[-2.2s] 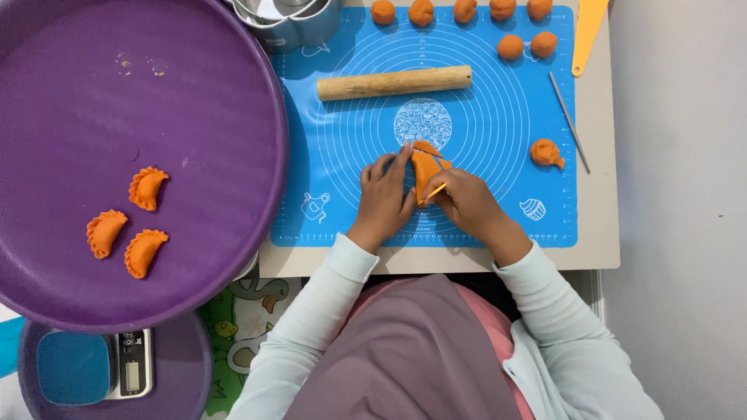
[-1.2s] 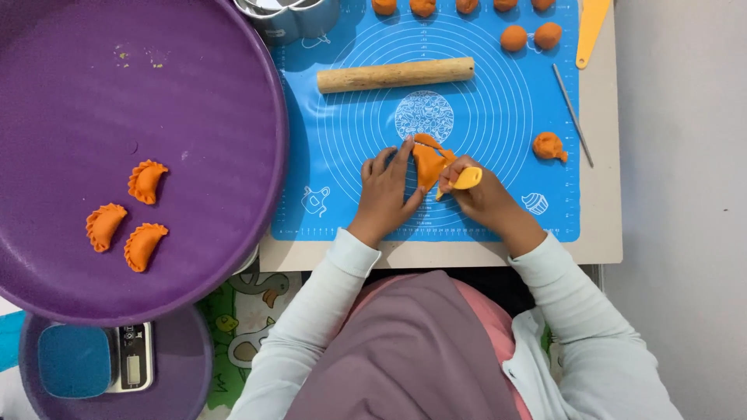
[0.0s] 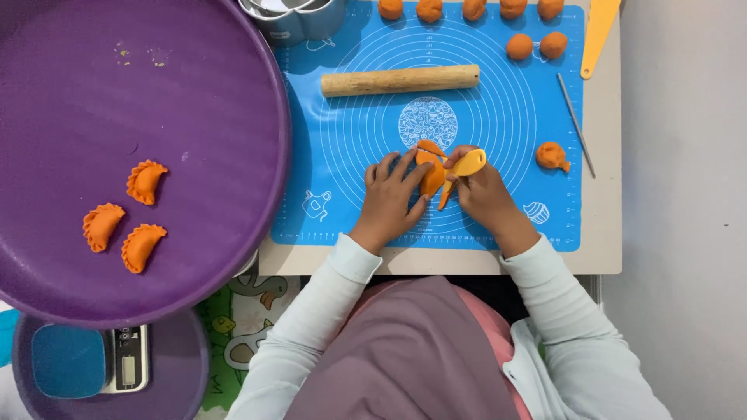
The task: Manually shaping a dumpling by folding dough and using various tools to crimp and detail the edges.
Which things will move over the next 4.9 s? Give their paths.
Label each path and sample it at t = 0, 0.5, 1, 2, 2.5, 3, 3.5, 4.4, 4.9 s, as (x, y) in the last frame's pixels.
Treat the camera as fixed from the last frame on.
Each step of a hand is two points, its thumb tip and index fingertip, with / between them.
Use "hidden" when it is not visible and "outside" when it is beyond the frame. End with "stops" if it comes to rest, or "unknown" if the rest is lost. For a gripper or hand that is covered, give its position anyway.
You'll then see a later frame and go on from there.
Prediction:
orange dough dumpling with plain edge: (431, 175) (431, 174) (431, 175) (430, 177) (429, 175) (430, 175) (430, 175) (421, 162) (462, 162)
small yellow plastic scraper: (465, 166) (489, 148) (467, 175) (442, 162) (464, 146) (506, 143) (483, 197) (496, 187) (496, 187)
strip of orange dough trimmings: (445, 165) (438, 151) (447, 154) (434, 148) (458, 128) (486, 147) (510, 137) stops
left hand: (425, 196)/(431, 168) (425, 195)/(431, 166) (425, 191)/(420, 149) (424, 189)/(418, 151) (422, 187)/(417, 150) (422, 188)/(419, 154) (423, 186)/(419, 153) (400, 179)/(394, 144) (404, 179)/(400, 147)
right hand: (449, 172)/(449, 158) (471, 153)/(468, 139) (461, 185)/(466, 152) (463, 162)/(447, 147) (487, 146)/(473, 136) (524, 153)/(516, 125) (472, 210)/(477, 176) (418, 172)/(423, 154) (467, 160)/(472, 135)

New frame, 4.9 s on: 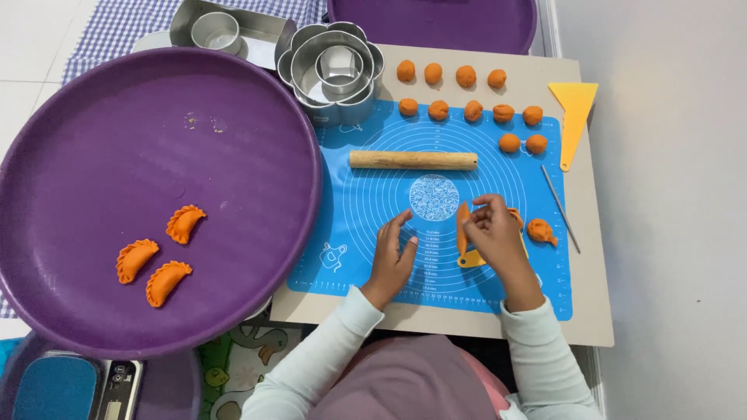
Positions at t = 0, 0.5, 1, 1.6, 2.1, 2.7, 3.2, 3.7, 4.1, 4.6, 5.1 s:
orange dough dumpling with plain edge: (463, 228) (427, 228) (427, 241) (426, 241) (427, 248) (423, 241) (419, 236) (417, 231) (417, 232) stops
left hand: (413, 238)/(411, 211) (425, 227)/(426, 216) (423, 239)/(427, 229) (425, 240)/(427, 227) (427, 241)/(431, 228) (426, 245)/(427, 226) (420, 239)/(420, 224) (416, 235)/(420, 227) (422, 236)/(413, 214) (420, 233)/(420, 220) (427, 239)/(419, 218)
right hand: (468, 226)/(472, 206) (427, 209)/(419, 192) (407, 221)/(414, 227) (406, 214)/(403, 221) (401, 226)/(412, 232) (405, 228)/(406, 227) (406, 216)/(409, 219) (416, 203)/(405, 204) (415, 214)/(416, 218) (419, 223)/(419, 215) (425, 218)/(427, 228)

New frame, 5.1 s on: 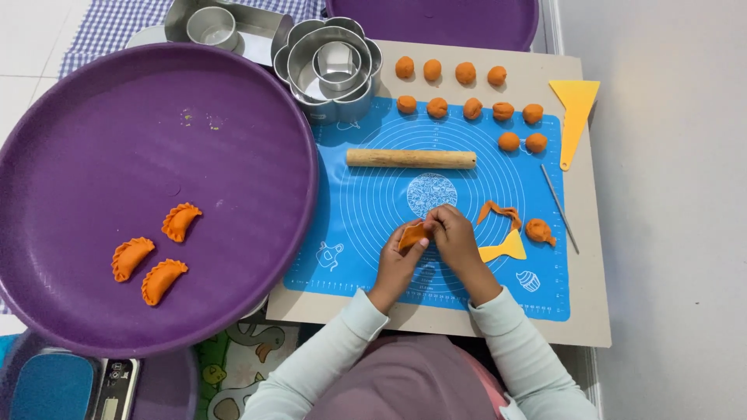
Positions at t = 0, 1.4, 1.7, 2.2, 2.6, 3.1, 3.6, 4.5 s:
left hand: (425, 239)/(418, 217) (428, 242)/(424, 224) (421, 237)/(418, 222) (421, 235)/(420, 222) (419, 234)/(417, 220) (412, 231)/(410, 217) (420, 236)/(412, 218) (429, 247)/(418, 220)

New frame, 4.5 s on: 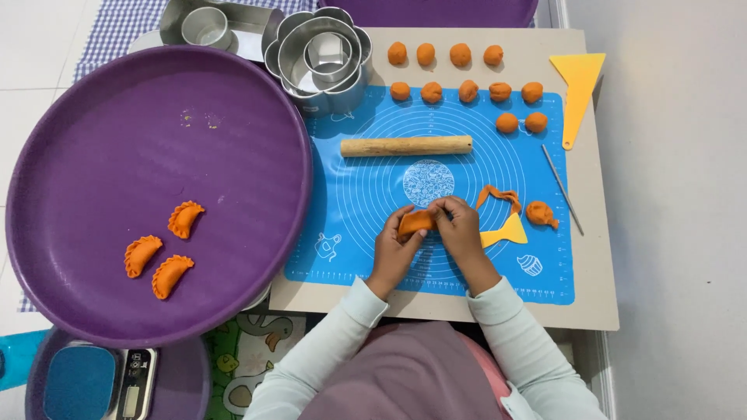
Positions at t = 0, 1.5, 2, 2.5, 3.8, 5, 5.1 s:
thin metal rod: (563, 190) (560, 184) (561, 186) (491, 187) (407, 224) (400, 217) (398, 219)
left hand: (425, 234)/(414, 207) (423, 271)/(396, 223) (417, 281)/(396, 237) (375, 268)/(354, 237) (397, 256)/(401, 244) (391, 254)/(395, 248) (399, 258)/(394, 245)
right hand: (427, 204)/(428, 214) (535, 182)/(540, 181) (556, 185)/(562, 187) (497, 170)/(496, 177) (410, 214)/(414, 199) (400, 207)/(406, 193) (398, 206)/(407, 195)

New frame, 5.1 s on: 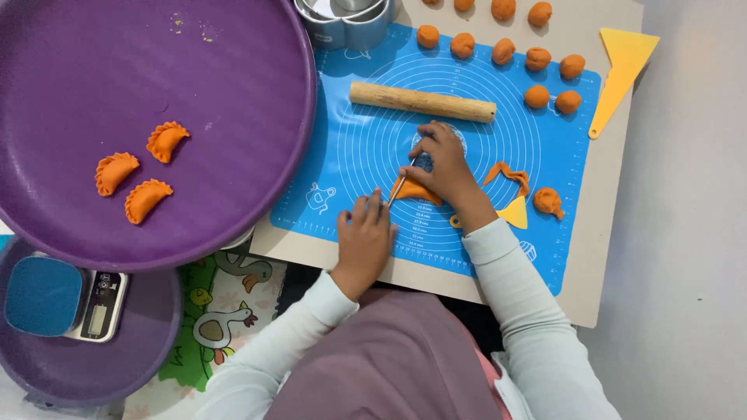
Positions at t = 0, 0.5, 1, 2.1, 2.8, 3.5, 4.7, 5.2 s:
thin metal rod: (402, 182) (397, 177) (402, 178) (400, 161) (398, 168) (404, 186) (400, 177) (400, 176)
left hand: (393, 223)/(390, 209) (420, 249)/(376, 203) (425, 255)/(388, 205) (425, 254)/(392, 203) (424, 257)/(395, 202) (402, 225)/(386, 193) (417, 215)/(369, 167) (415, 213)/(369, 164)
right hand: (401, 168)/(413, 157) (394, 163)/(408, 149) (405, 169)/(410, 144) (392, 179)/(394, 138) (390, 180)/(390, 136) (414, 158)/(412, 153) (406, 183)/(411, 154) (408, 184)/(415, 152)

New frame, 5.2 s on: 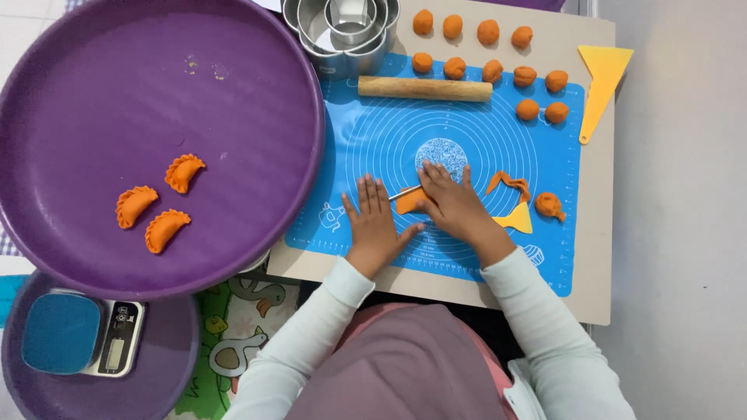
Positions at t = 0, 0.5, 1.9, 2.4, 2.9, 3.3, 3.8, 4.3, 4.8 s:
thin metal rod: (406, 192) (420, 191) (423, 188) (430, 193) (430, 189) (430, 186) (436, 198) (441, 197) (452, 200)
left hand: (423, 226)/(377, 183) (421, 224)/(388, 184) (429, 209)/(391, 167) (425, 218)/(407, 176) (432, 222)/(407, 174) (433, 221)/(405, 173) (438, 219)/(424, 169) (444, 220)/(430, 163) (449, 218)/(444, 166)
right hand: (415, 199)/(418, 169) (444, 184)/(445, 183) (446, 189)/(446, 181) (452, 204)/(455, 202) (457, 221)/(451, 194) (457, 221)/(451, 193) (450, 218)/(456, 219) (460, 216)/(462, 220) (466, 221)/(468, 230)

